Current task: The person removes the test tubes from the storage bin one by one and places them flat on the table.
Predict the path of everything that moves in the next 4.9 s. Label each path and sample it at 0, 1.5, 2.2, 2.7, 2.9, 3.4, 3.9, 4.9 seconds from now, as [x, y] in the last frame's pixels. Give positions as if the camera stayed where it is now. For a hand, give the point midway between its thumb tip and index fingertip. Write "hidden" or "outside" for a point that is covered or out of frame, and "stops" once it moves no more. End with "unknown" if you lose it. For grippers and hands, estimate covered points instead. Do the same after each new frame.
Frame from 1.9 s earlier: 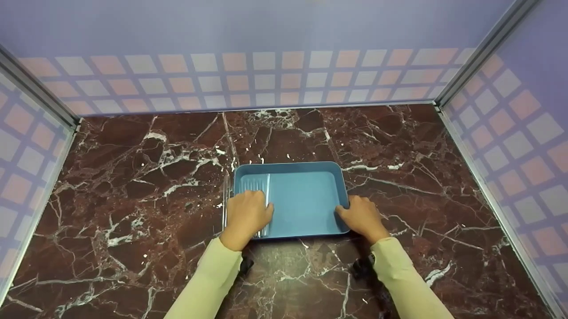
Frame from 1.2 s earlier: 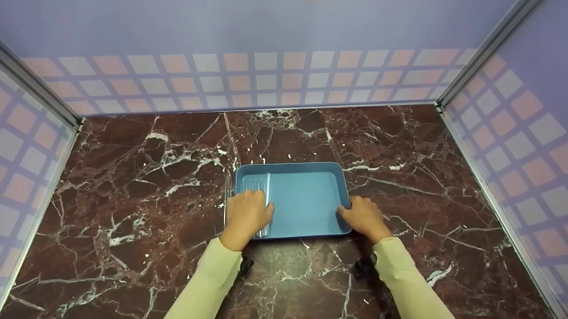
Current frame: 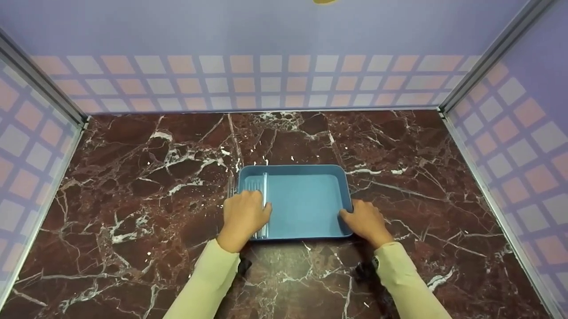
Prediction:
clear test tube: [264, 205] [258, 204] [254, 204] [252, 204] [251, 204] [249, 204] [246, 204] [241, 204]
left hand: [260, 203] [253, 203] [250, 203] [248, 203] [247, 204] [246, 204] [243, 204] [237, 205]

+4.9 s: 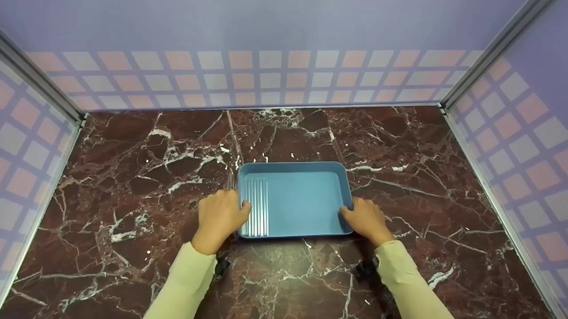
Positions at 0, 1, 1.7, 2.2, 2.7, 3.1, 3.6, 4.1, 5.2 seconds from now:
clear test tube: [240, 202] [237, 203] [235, 202] [233, 202] [231, 202] [230, 202] [226, 202] stops
left hand: [236, 203] [234, 202] [231, 201] [229, 201] [228, 201] [225, 201] [223, 202] stops

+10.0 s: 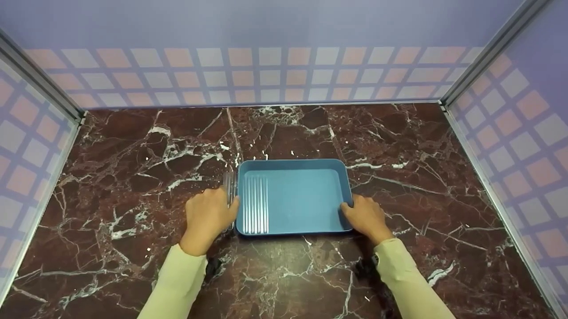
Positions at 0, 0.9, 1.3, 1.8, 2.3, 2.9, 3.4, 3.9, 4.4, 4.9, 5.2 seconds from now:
clear test tube: [245, 205] [245, 205] [245, 205] [245, 205] [245, 205] [247, 205] [248, 204] [253, 204] [258, 204] stops
bunch of clear test tubes: [257, 205] [257, 205] [257, 205] [257, 205] [257, 205] [258, 204] [259, 204] [263, 204] [269, 204] [273, 203] [274, 204]
left hand: [227, 200] [233, 200] [237, 199] [242, 198] [240, 201] [238, 202] [240, 203] [247, 203] [249, 206] stops

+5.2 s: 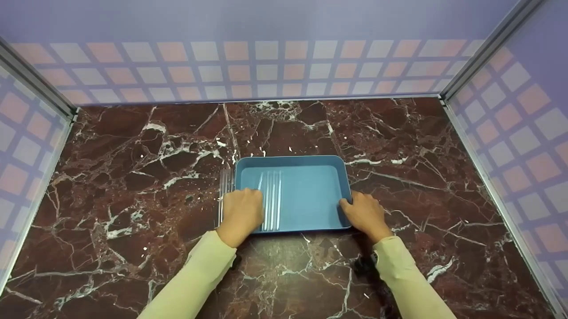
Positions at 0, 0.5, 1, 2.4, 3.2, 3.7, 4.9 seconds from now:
left hand: [250, 204] [251, 203] [250, 203] [247, 202] [247, 197] [249, 193] [248, 185]

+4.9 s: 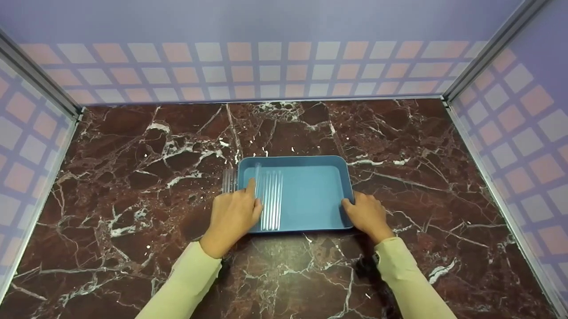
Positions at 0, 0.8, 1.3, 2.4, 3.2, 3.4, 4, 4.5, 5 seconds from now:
clear test tube: [257, 195] [247, 195] [242, 195] [233, 196] [227, 198] [225, 198] [221, 199] stops
left hand: [251, 184] [244, 185] [240, 186] [231, 193] [224, 191] [222, 191] [218, 190] [214, 190] [215, 194]

